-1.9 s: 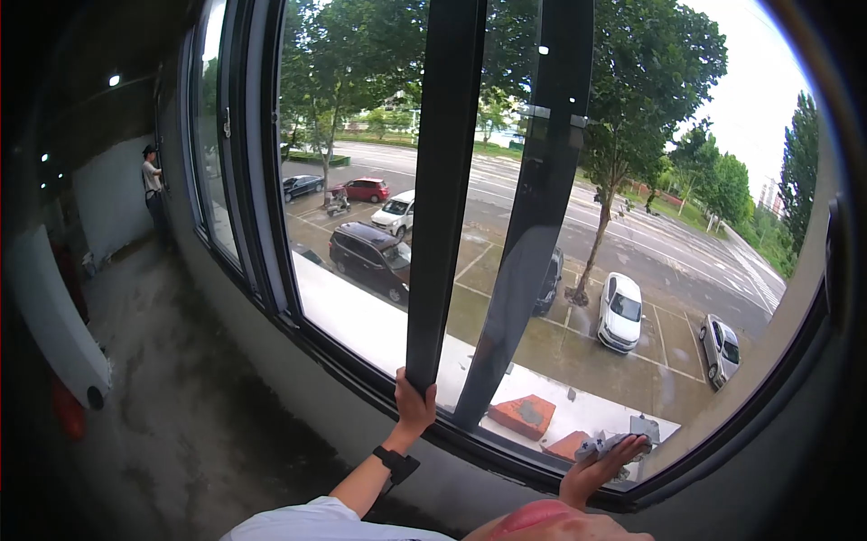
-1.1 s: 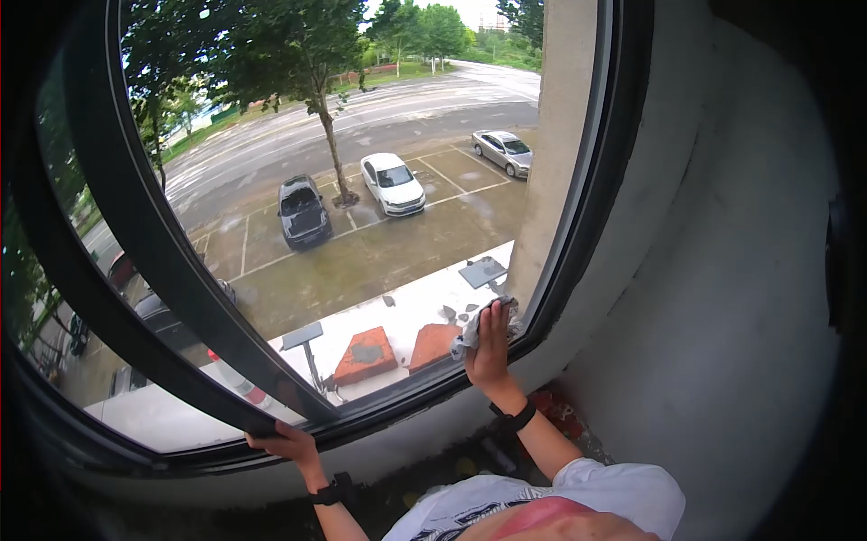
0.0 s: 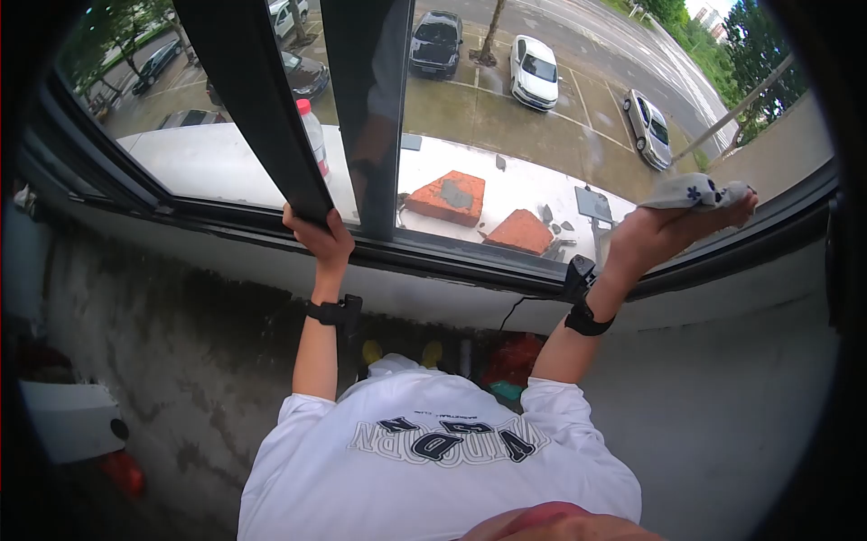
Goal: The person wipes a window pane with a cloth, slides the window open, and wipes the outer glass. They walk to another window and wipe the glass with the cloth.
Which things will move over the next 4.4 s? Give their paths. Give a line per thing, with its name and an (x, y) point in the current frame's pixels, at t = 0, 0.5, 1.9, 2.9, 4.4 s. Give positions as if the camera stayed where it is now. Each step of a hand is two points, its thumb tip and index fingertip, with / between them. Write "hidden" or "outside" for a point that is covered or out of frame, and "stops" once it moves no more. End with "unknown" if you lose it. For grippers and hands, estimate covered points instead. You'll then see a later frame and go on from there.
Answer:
gray patterned cloth: (696, 193) (682, 207) (518, 203) (554, 163) (478, 247)
left hand: (333, 210)/(296, 198) (332, 210)/(296, 201) (488, 256)/(527, 239) (512, 236)/(561, 214) (463, 266)/(487, 252)
right hand: (675, 187)/(731, 185) (672, 204)/(709, 196) (489, 244)/(507, 212) (508, 214)/(541, 181) (472, 270)/(469, 250)

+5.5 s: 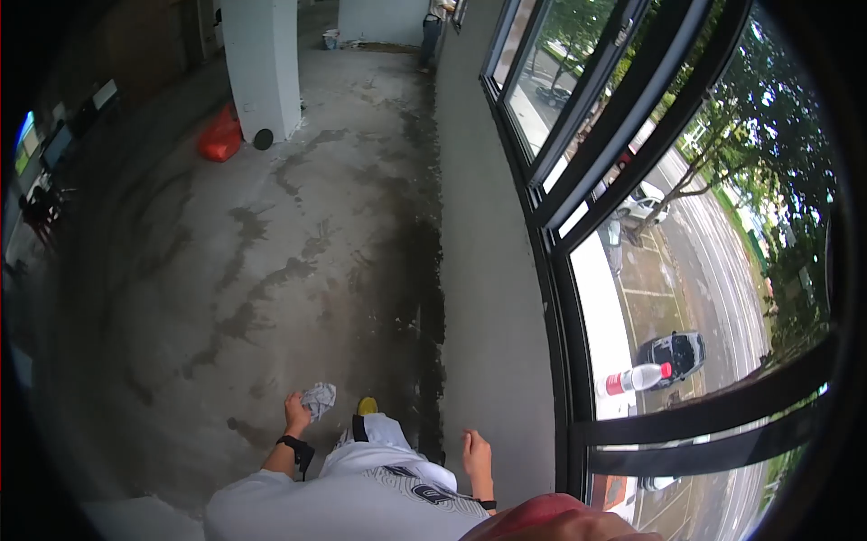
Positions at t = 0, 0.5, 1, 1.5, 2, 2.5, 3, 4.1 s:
gray patterned cloth: (318, 399) (272, 401) (235, 294) (258, 139) (282, 99) (291, 116) (306, 112) (333, 67)
left hand: (304, 407)/(303, 397) (265, 411)/(262, 407) (232, 298)/(225, 293) (250, 145)/(245, 140) (276, 102)/(273, 99) (287, 118)/(285, 118) (303, 112)/(301, 114) (333, 66)/(331, 68)
right hand: (471, 436)/(469, 433) (456, 394)/(455, 395) (417, 261)/(417, 264) (388, 147)/(389, 148) (382, 155)/(383, 161) (383, 124)/(384, 128) (376, 82)/(380, 87) (377, 49)/(379, 50)

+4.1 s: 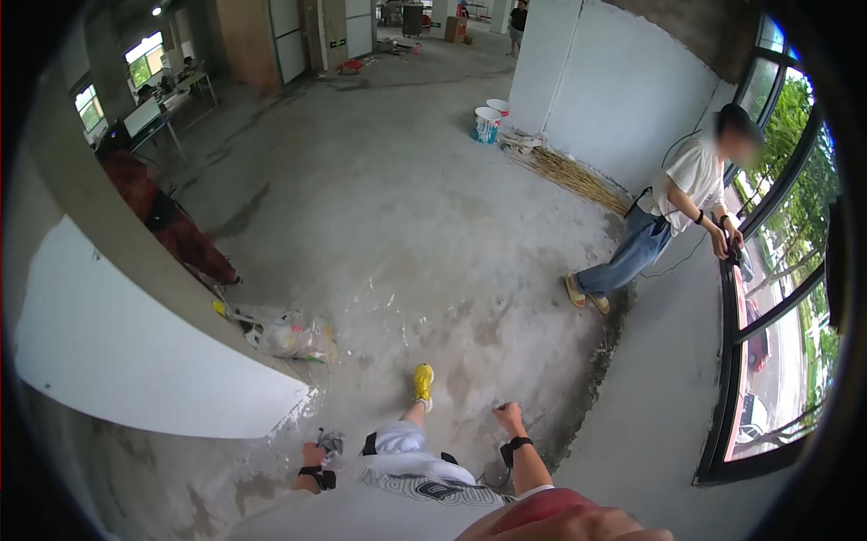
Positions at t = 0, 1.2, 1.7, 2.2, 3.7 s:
gray patterned cloth: (329, 444) (431, 196) (424, 141) (430, 103) (458, 58)
left hand: (323, 449)/(320, 449) (429, 197)/(423, 196) (422, 141)/(418, 142) (429, 102)/(425, 104) (456, 57)/(455, 58)
right hand: (493, 412)/(498, 413) (527, 168)/(527, 172) (512, 189)/(513, 192) (498, 135)/(499, 136) (502, 55)/(501, 57)

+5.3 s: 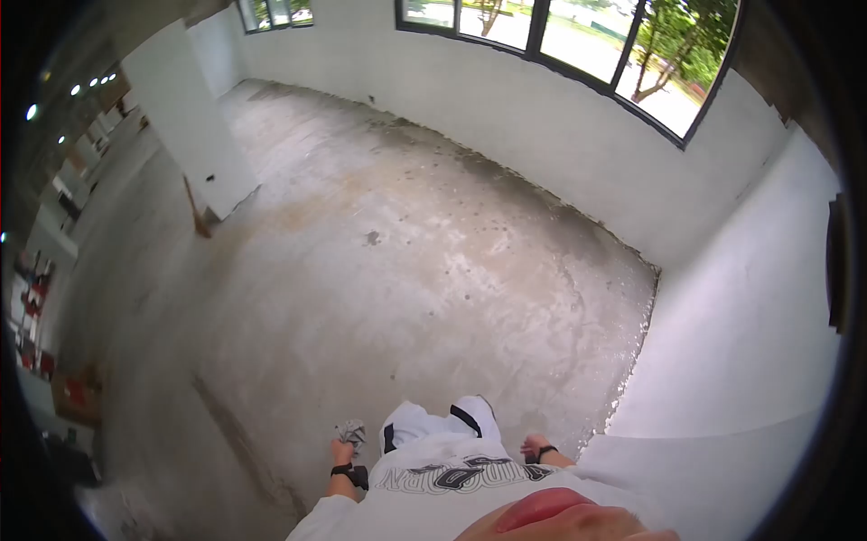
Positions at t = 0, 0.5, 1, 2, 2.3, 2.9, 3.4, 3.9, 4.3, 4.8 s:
gray patterned cloth: (351, 434) (384, 295) (411, 221) (490, 62) (537, 8) (594, 35) (567, 14) (611, 65) (579, 5) (612, 64)
left hand: (353, 445)/(350, 443) (378, 298)/(374, 297) (407, 221)/(401, 224) (487, 64)/(484, 59) (533, 12)/(534, 5) (593, 37)/(597, 34) (570, 23)/(568, 16) (603, 65)/(611, 64) (576, 8)/(580, 3) (604, 66)/(612, 63)
right hand: (524, 439)/(522, 442) (533, 332)/(531, 337) (520, 183)/(518, 187) (552, 146)/(550, 148) (557, 154)/(555, 157) (575, 151)/(573, 154) (601, 110)/(600, 111) (603, 71)/(603, 68) (601, 69)/(600, 65) (594, 75)/(594, 73)

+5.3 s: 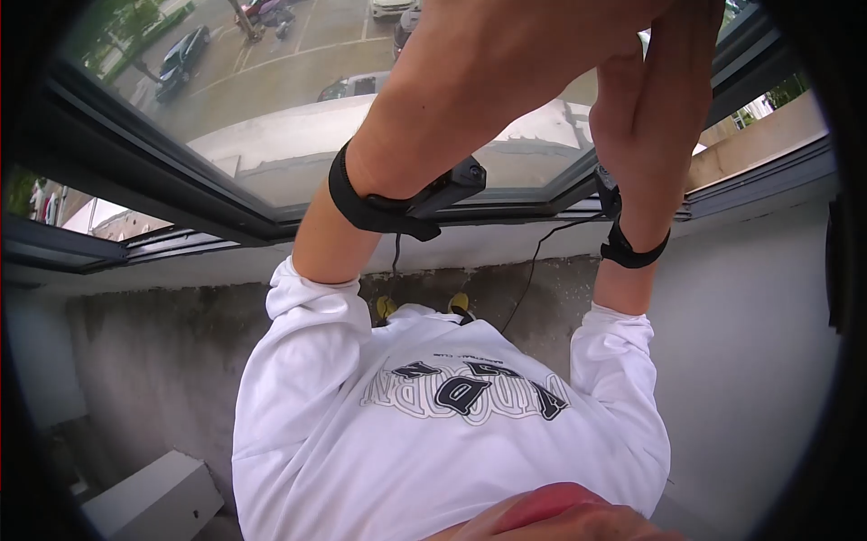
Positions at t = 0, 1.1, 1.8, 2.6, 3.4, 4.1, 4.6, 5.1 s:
gray patterned cloth: hidden (609, 12) (600, 27) (589, 47) (377, 186) (478, 74) (502, 117) (532, 134)
right hand: (605, 46)/outside (528, 117)/(609, 62) (584, 95)/(674, 39) (449, 130)/(542, 49) (385, 219)/(388, 189) (453, 151)/(467, 102) (474, 174)/(500, 136) (485, 186)/(529, 143)

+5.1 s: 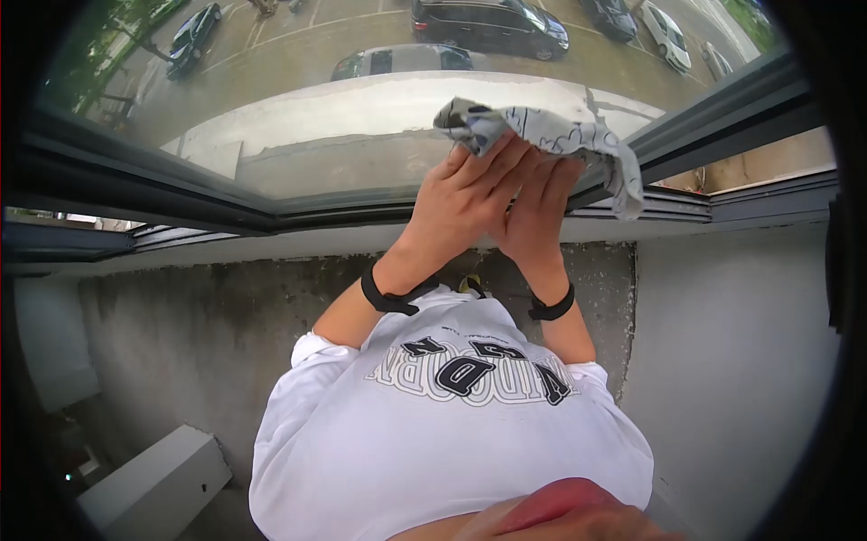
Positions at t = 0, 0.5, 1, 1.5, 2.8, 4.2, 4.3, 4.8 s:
gray patterned cloth: (542, 135) (532, 149) (542, 160) (505, 180) (565, 172) (617, 159) (612, 158) (555, 174)
left hand: (499, 186)/(524, 152) (486, 199)/(511, 170) (484, 211)/(520, 181) (466, 216)/(489, 194) (558, 197)/(568, 178) (579, 207)/(609, 172) (576, 208)/(604, 172) (542, 218)/(552, 187)
right hand: (487, 191)/(538, 145) (464, 196)/(522, 152) (457, 203)/(512, 161) (451, 211)/(488, 173) (564, 206)/(569, 189) (561, 190)/(607, 159) (549, 190)/(604, 158) (525, 220)/(553, 181)

